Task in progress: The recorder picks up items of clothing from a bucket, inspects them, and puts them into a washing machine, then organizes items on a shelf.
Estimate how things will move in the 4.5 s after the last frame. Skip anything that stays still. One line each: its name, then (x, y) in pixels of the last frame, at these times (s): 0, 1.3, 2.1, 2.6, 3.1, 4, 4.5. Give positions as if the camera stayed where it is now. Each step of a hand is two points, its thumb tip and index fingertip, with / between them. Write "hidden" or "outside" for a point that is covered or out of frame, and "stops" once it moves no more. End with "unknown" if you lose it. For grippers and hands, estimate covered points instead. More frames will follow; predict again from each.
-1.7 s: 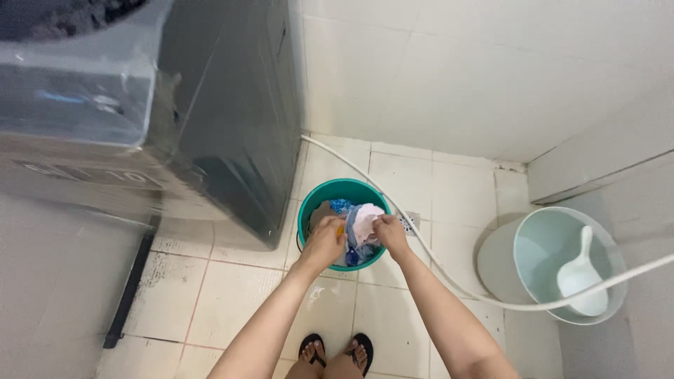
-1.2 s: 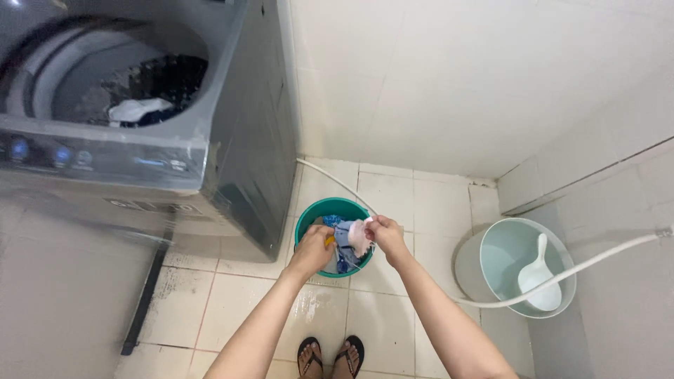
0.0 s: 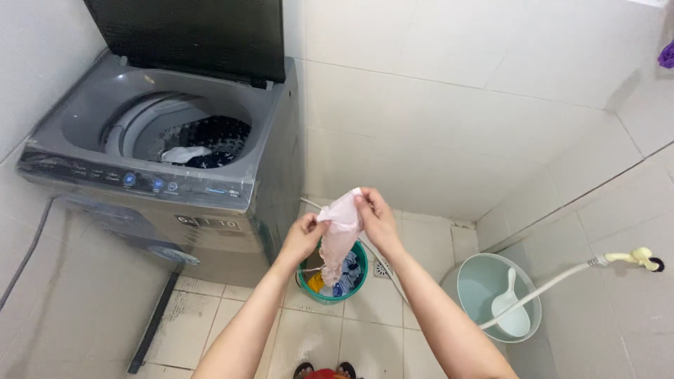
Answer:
pale pink underwear: (339, 230) (338, 211) (339, 236) (333, 225) (326, 208) (344, 215) (331, 214)
left hand: (327, 222)/(327, 226) (330, 187)/(331, 179) (340, 192)/(345, 194) (330, 179)/(329, 184) (329, 174)/(322, 177) (311, 170)/(332, 175) (308, 172)/(324, 176)
right hand: (358, 198)/(353, 195) (349, 209)/(342, 207) (348, 222)/(346, 209) (368, 203)/(364, 207) (338, 228)/(342, 237) (395, 191)/(394, 196) (343, 214)/(363, 189)

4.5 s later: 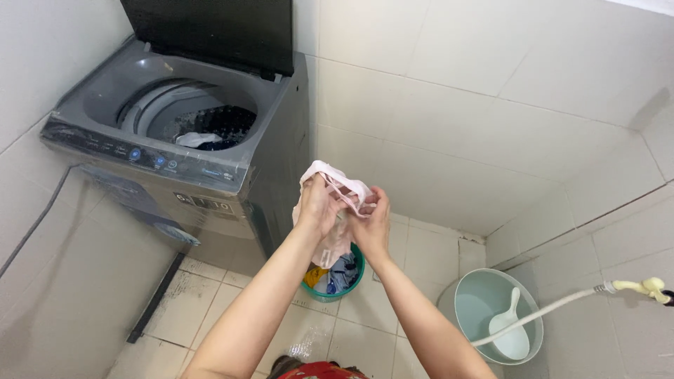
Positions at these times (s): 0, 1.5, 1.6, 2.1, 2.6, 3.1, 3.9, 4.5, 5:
pale pink underwear: (337, 211) (301, 199) (293, 202) (245, 207) (216, 217) (202, 198) (147, 193) (142, 217) (145, 243)
left hand: (319, 168)/(334, 173) (253, 236)/(246, 216) (236, 222)/(239, 209) (173, 188)/(162, 179) (119, 168)/(116, 170) (71, 157)/(76, 137) outside (68, 151)/(31, 104) (152, 186)/(161, 182)
right hand: (349, 212)/(371, 190) (388, 147)/(396, 135) (382, 152)/(392, 140) (352, 184)/(364, 169) (338, 215)/(324, 210) (283, 202)/(333, 183) (295, 201)/(291, 198) (223, 203)/(221, 180) (156, 202)/(157, 148)

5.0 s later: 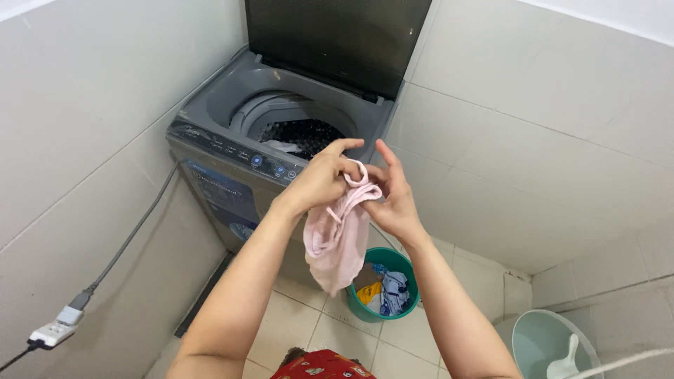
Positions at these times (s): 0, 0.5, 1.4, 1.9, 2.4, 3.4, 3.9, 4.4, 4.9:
pale pink underwear: (339, 230) (364, 202) (324, 185) (301, 166) (297, 156) (322, 122) (326, 148) (315, 166) (315, 166)
left hand: (345, 182)/(357, 180) (335, 213)/(323, 171) (261, 131)/(277, 134) (249, 122)/(243, 99) (250, 88)/(246, 67) (305, 68)/(295, 58) (321, 123)/(321, 104) (304, 122)/(308, 112) (279, 109)/(283, 103)
right hand: (356, 196)/(373, 151) (384, 171)/(385, 153) (367, 156)/(369, 151) (334, 139)/(333, 136) (333, 130)/(330, 126) (336, 108)/(347, 89) (332, 125)/(342, 105) (324, 129)/(330, 119) (306, 132)/(310, 125)

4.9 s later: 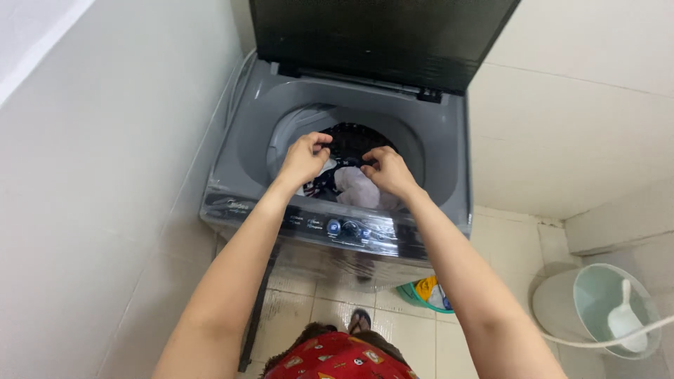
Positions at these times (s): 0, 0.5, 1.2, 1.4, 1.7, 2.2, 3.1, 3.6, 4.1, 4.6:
pale pink underwear: (358, 188) (358, 188) (366, 198) (365, 202) (371, 204) (365, 196) (371, 152) (376, 155) (376, 168) (376, 168)
left hand: (327, 150)/(328, 138) (329, 143)/(329, 131) (330, 136)/(329, 128) (330, 133)/(330, 124) (335, 134)/(334, 127) (334, 135)/(332, 125) (349, 147)/(345, 134) (361, 152)/(359, 140) (383, 160)/(384, 146) (434, 174)/(434, 157)
right hand: (363, 170)/(364, 158) (350, 167)/(350, 155) (342, 179)/(334, 152) (340, 183)/(331, 148) (349, 193)/(334, 162) (341, 160)/(337, 155) (364, 156)/(360, 136) (376, 167)/(375, 145) (405, 165)/(405, 147) (464, 176)/(464, 165)

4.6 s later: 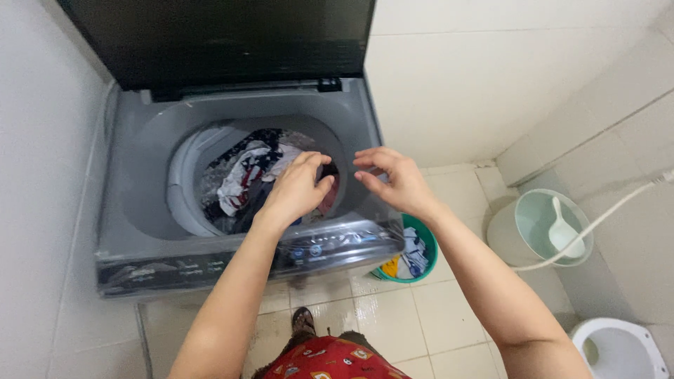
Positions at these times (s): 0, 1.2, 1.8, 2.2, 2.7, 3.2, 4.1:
left hand: (331, 180)/(327, 160) (506, 270)/(506, 251) (527, 293)/(528, 273) (543, 283)/(544, 263) (538, 267)/(539, 250) (583, 260)/(583, 245) outside
right hand: (358, 177)/(356, 164) (540, 288)/(535, 273) (575, 307)/(571, 291) (592, 301)/(589, 285) (588, 279)/(584, 267) (632, 271)/(626, 259) outside

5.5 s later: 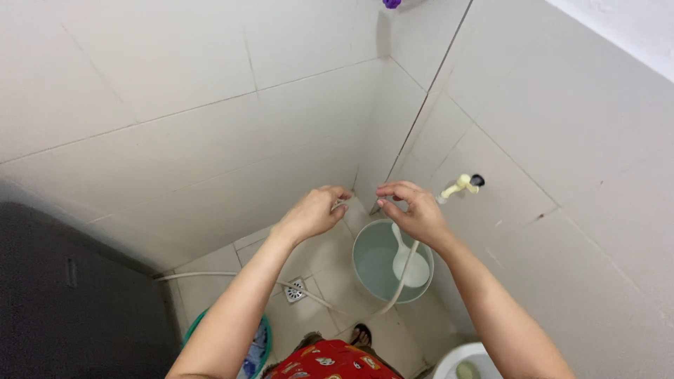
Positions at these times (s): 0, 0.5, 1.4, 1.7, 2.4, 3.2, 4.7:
pink and white sachet: hidden hidden hidden hidden outside outside (391, 106)
left hand: (344, 207)/(349, 194) (378, 179)/(380, 167) (384, 99)/(389, 82) (396, 33)/(402, 7) outside outside (397, 72)/(391, 55)
right hand: (380, 203)/(378, 193) (418, 156)/(414, 148) (421, 50)/(419, 37) outside outside outside (394, 77)/(394, 75)

